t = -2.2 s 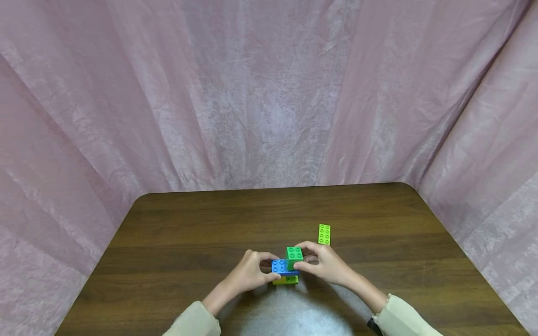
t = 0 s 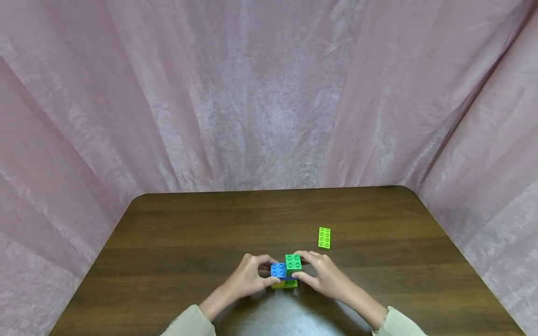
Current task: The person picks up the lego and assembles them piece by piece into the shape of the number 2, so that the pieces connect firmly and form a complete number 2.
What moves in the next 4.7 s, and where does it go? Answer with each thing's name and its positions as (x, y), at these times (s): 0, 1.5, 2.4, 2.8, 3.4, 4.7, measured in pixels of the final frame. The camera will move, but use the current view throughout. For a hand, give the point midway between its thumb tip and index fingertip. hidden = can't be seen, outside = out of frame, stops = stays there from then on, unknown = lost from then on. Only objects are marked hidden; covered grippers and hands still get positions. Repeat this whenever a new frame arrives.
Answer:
right hand: (290, 265) (290, 266) (313, 241) (324, 232) (323, 242) (321, 244)

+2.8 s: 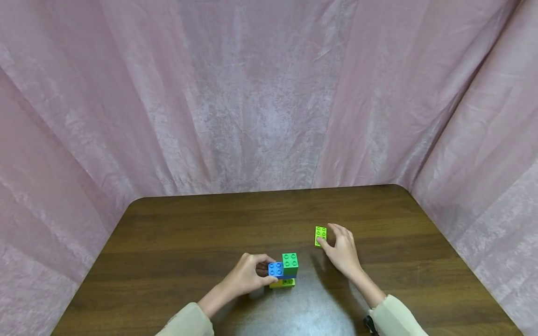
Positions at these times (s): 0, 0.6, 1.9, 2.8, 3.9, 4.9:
lime green flat lego plate: (320, 236) (320, 236) (318, 234) (294, 230) (284, 257) (284, 258)
right hand: (320, 231) (319, 241) (318, 243) (300, 235) (290, 257) (289, 259)

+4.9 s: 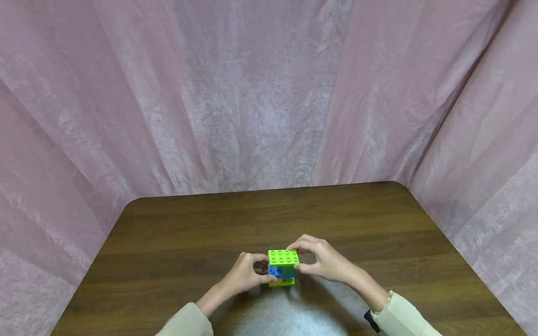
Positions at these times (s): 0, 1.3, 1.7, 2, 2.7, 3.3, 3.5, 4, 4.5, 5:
green square lego brick: (288, 269) (288, 269) (288, 269) (288, 269) (282, 249) (280, 226) (282, 224) (278, 222) (280, 218) (284, 217)
lime green flat lego plate: (283, 257) (282, 260) (282, 260) (280, 259) (274, 232) (275, 210) (277, 209) (274, 207) (276, 203) (279, 205)
blue, yellow and lime lego assembly: (281, 277) (280, 279) (281, 279) (279, 279) (275, 261) (271, 249) (272, 248) (271, 248) (272, 243) (274, 243)
left hand: (274, 271) (274, 273) (274, 272) (274, 272) (268, 250) (265, 248) (266, 248) (263, 244) (265, 239) (267, 238)
right hand: (288, 257) (287, 261) (287, 260) (286, 260) (282, 233) (282, 210) (285, 209) (283, 202) (281, 217) (284, 217)

